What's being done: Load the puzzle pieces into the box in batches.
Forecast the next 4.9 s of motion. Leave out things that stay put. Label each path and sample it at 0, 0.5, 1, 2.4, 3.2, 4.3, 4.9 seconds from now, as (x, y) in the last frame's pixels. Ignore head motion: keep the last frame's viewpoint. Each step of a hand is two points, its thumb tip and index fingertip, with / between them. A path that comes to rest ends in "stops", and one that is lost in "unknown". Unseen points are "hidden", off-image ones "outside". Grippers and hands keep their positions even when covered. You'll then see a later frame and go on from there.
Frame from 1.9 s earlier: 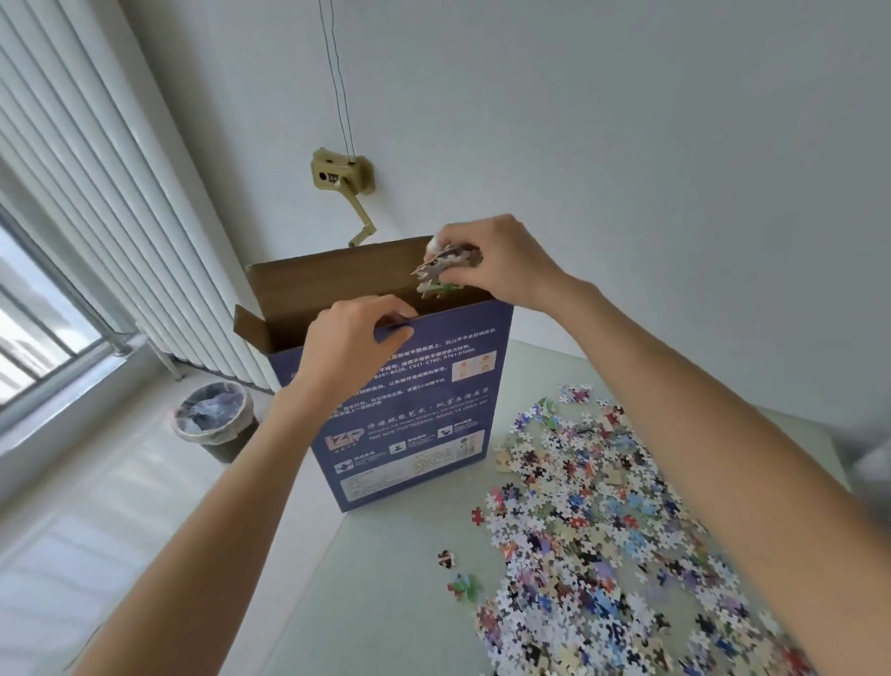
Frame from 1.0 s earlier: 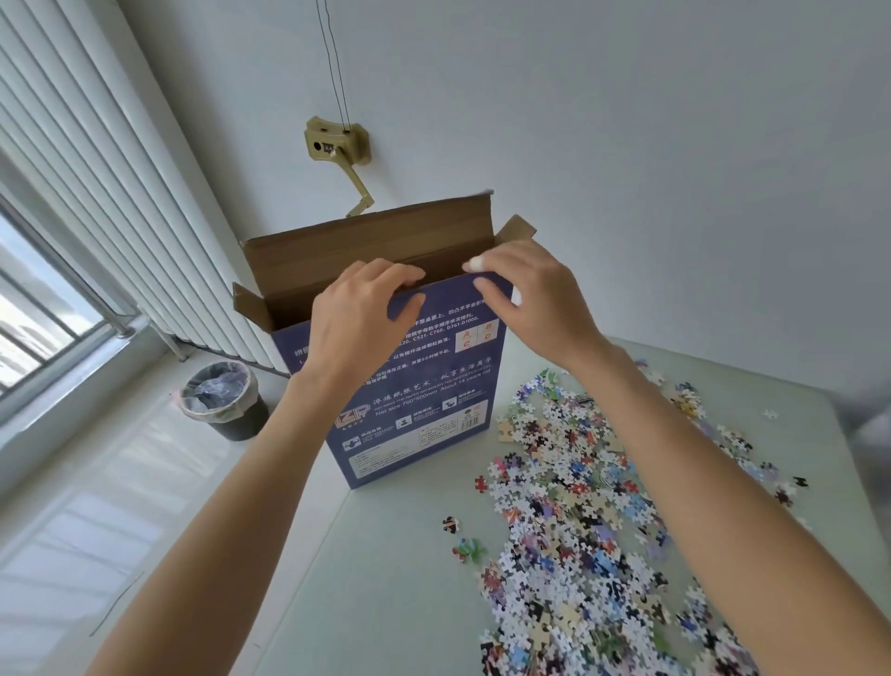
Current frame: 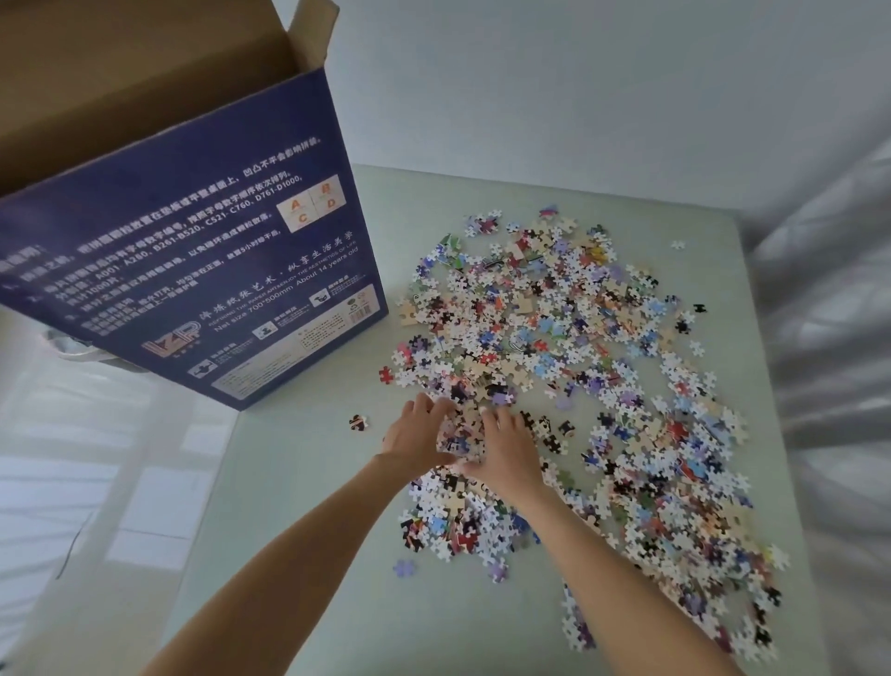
handful of puzzle pieces: (469, 435) (456, 438) (481, 431) (188, 49) hidden hidden hidden
handful of puzzle pieces: (450, 435) (433, 435) (405, 425) hidden hidden hidden hidden
left hand: (459, 458)/(453, 402) (445, 450)/(445, 415) (418, 432)/(421, 408) (144, 122)/(143, 99) (134, 117)/(144, 102) (424, 445)/(395, 393) (428, 477)/(396, 418)
right hand: (455, 459)/(480, 404) (444, 455)/(459, 411) (476, 436)/(476, 407) (186, 69)/(151, 34) (222, 24)/(194, 32) (454, 401)/(468, 361) (449, 469)/(474, 401)

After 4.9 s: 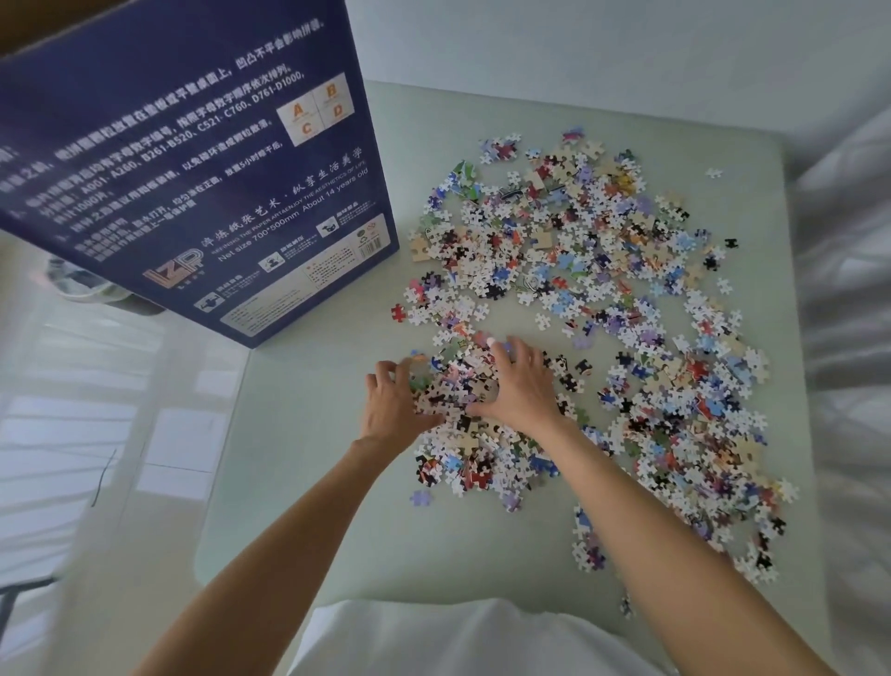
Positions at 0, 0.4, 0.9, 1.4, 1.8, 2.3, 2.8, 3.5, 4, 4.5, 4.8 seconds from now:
handful of puzzle pieces: (476, 379) (473, 376) (496, 362) (538, 309) outside outside hidden hidden hidden hidden hidden
handful of puzzle pieces: (433, 389) (442, 390) (421, 376) (407, 294) outside hidden hidden hidden hidden hidden hidden
left hand: (444, 414)/(410, 357) (449, 408)/(441, 367) (424, 389)/(423, 360) (421, 304)/(427, 267) outside outside (66, 10)/outside (395, 286)/(404, 274) (487, 506)/(466, 416) (485, 496)/(479, 432) (496, 462)/(467, 392)
right hand: (465, 406)/(489, 339) (468, 389)/(475, 351) (495, 365)/(508, 341) (512, 326)/(523, 293) (395, 13)/outside outside outside (509, 345)/(506, 323) (616, 549)/(650, 522) (550, 454)/(578, 439) (528, 425)/(531, 398)

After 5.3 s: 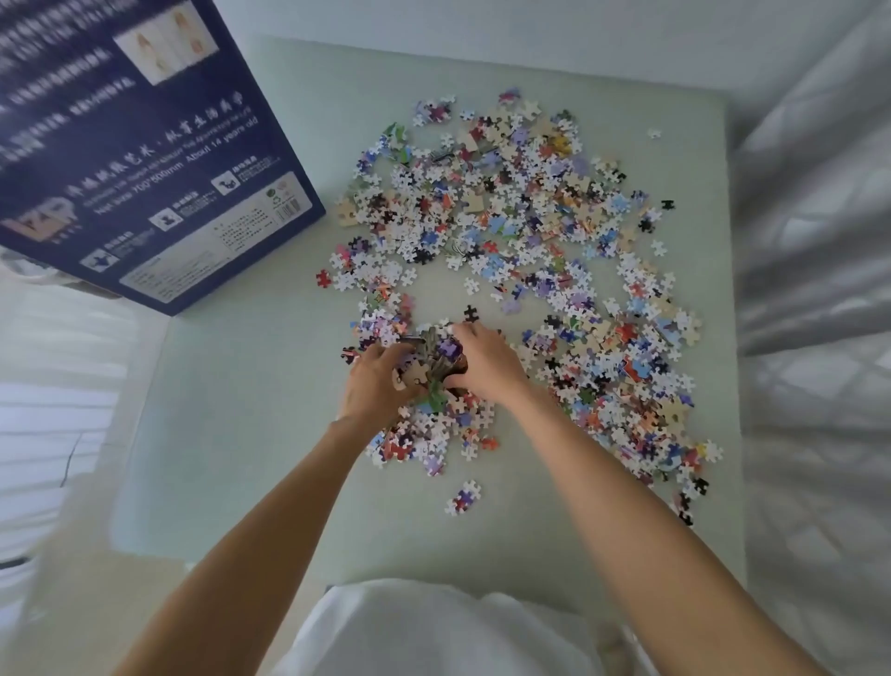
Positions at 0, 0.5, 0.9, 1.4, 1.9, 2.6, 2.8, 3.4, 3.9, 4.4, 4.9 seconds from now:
handful of puzzle pieces: (448, 361) (454, 359) (448, 343) (320, 7) outside outside outside hidden hidden hidden hidden
handful of puzzle pieces: (412, 369) (389, 365) (352, 353) outside hidden hidden hidden hidden hidden hidden hidden
left hand: (420, 386)/(410, 344) (392, 365)/(395, 355) (363, 355)/(368, 349) outside outside outside outside outside (287, 244)/(297, 223) (386, 365)/(384, 307) (391, 366)/(403, 321)
right hand: (440, 379)/(454, 328) (447, 367)/(458, 334) (451, 350)/(458, 318) (307, 58)/outside outside outside outside outside (412, 315)/(416, 287) (387, 378)/(427, 311) (401, 374)/(425, 335)

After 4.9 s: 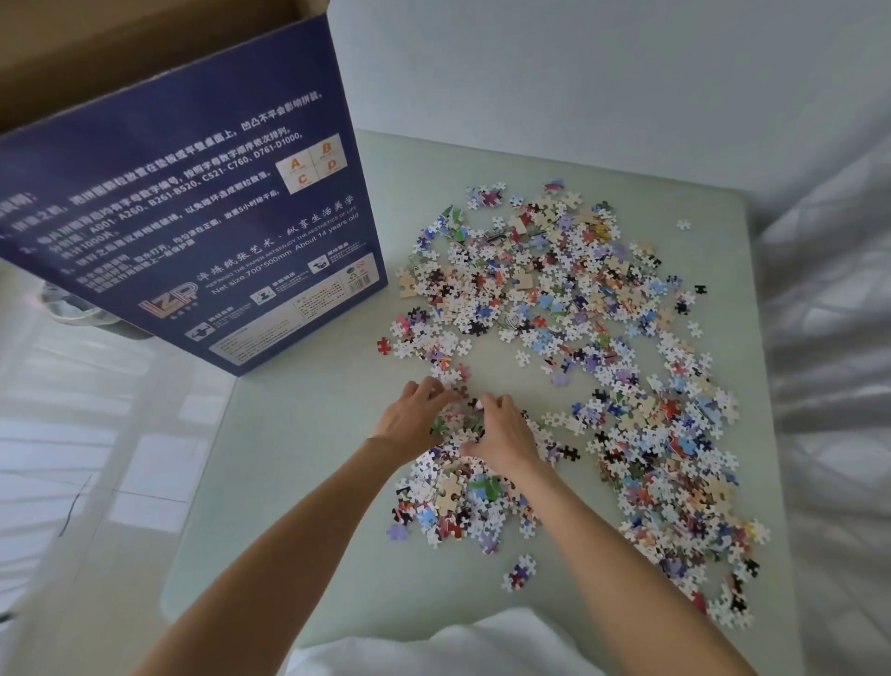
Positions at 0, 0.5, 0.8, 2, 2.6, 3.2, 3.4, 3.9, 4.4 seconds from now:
handful of puzzle pieces: (469, 425) (481, 433) (500, 410) (176, 6) hidden hidden hidden hidden hidden
handful of puzzle pieces: (445, 421) (429, 414) (408, 401) hidden hidden hidden hidden hidden hidden
left hand: (448, 434)/(461, 390) (435, 410)/(435, 397) (421, 410)/(414, 393) (116, 47)/(126, 34) (195, 110)/(203, 82) (406, 338)/(396, 301) (410, 341)/(391, 302) (449, 365)/(432, 327) (480, 438)/(473, 381)
right hand: (459, 443)/(480, 404) (471, 446)/(480, 408) (492, 414)/(496, 394) (169, 38)/outside (246, 32)/(257, 19) (465, 303)/(457, 281) (428, 284)/(417, 267) (465, 347)/(454, 322) (511, 425)/(525, 377)

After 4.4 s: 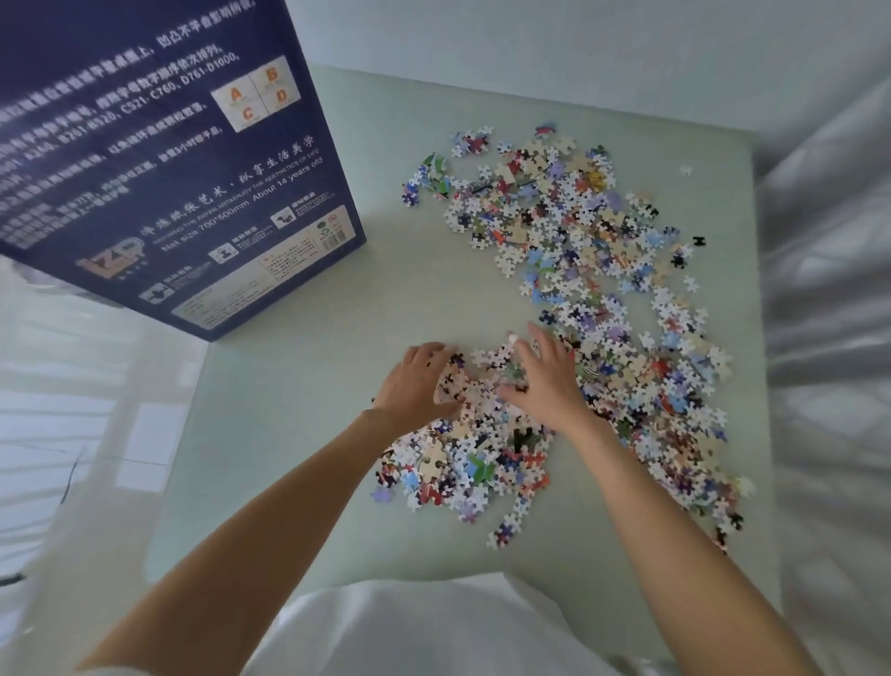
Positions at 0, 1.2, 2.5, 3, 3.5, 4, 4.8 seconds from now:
handful of puzzle pieces: (498, 374) (491, 405) (458, 244) outside outside outside hidden
handful of puzzle pieces: (457, 381) (454, 384) (243, 175) outside outside hidden hidden
left hand: (463, 399)/(456, 341) (458, 400)/(457, 364) (260, 194)/(258, 138) outside outside outside (397, 332)/(402, 299)
right hand: (495, 385)/(510, 336) (486, 432)/(486, 377) (427, 259)/(433, 230) outside outside outside (509, 353)/(506, 326)

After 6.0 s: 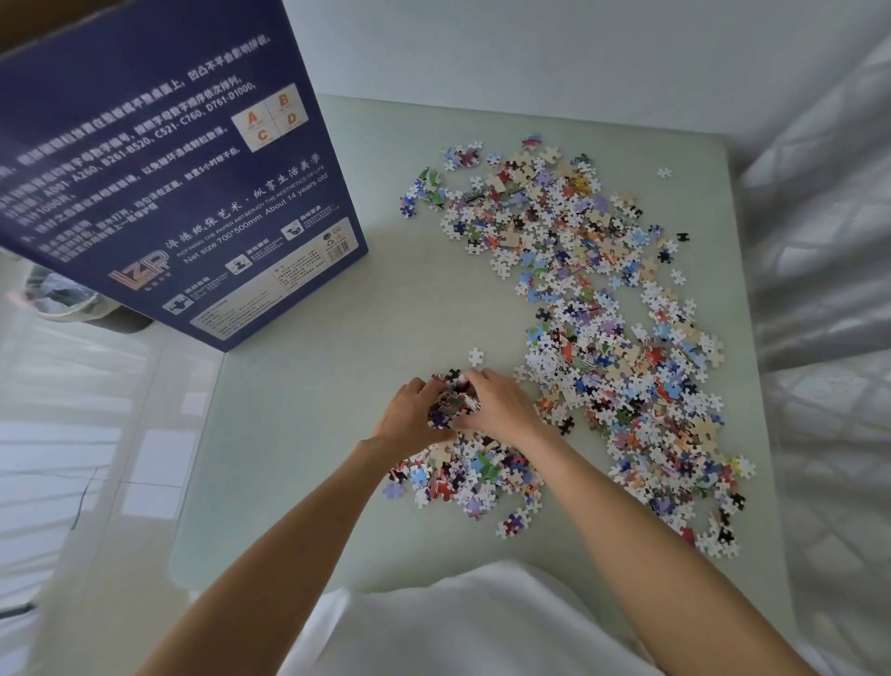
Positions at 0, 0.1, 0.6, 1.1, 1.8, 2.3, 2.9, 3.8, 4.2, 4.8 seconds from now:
handful of puzzle pieces: (465, 400) (466, 398) (498, 382) (503, 393) (327, 71) outside hidden hidden hidden hidden
handful of puzzle pieces: (443, 410) (443, 414) (439, 407) (409, 407) outside hidden hidden hidden hidden hidden
left hand: (457, 432)/(446, 380) (461, 448)/(444, 379) (439, 414)/(440, 390) (407, 411)/(410, 392) outside (8, 7)/outside outside (453, 466)/(439, 370) (456, 467)/(453, 387) (442, 435)/(439, 411)
right hand: (450, 417)/(465, 379) (450, 410)/(464, 381) (491, 387)/(499, 367) (510, 394)/(512, 378) (322, 88)/(329, 49) outside outside (474, 460)/(515, 386) (459, 450)/(481, 396) (459, 429)/(474, 402)

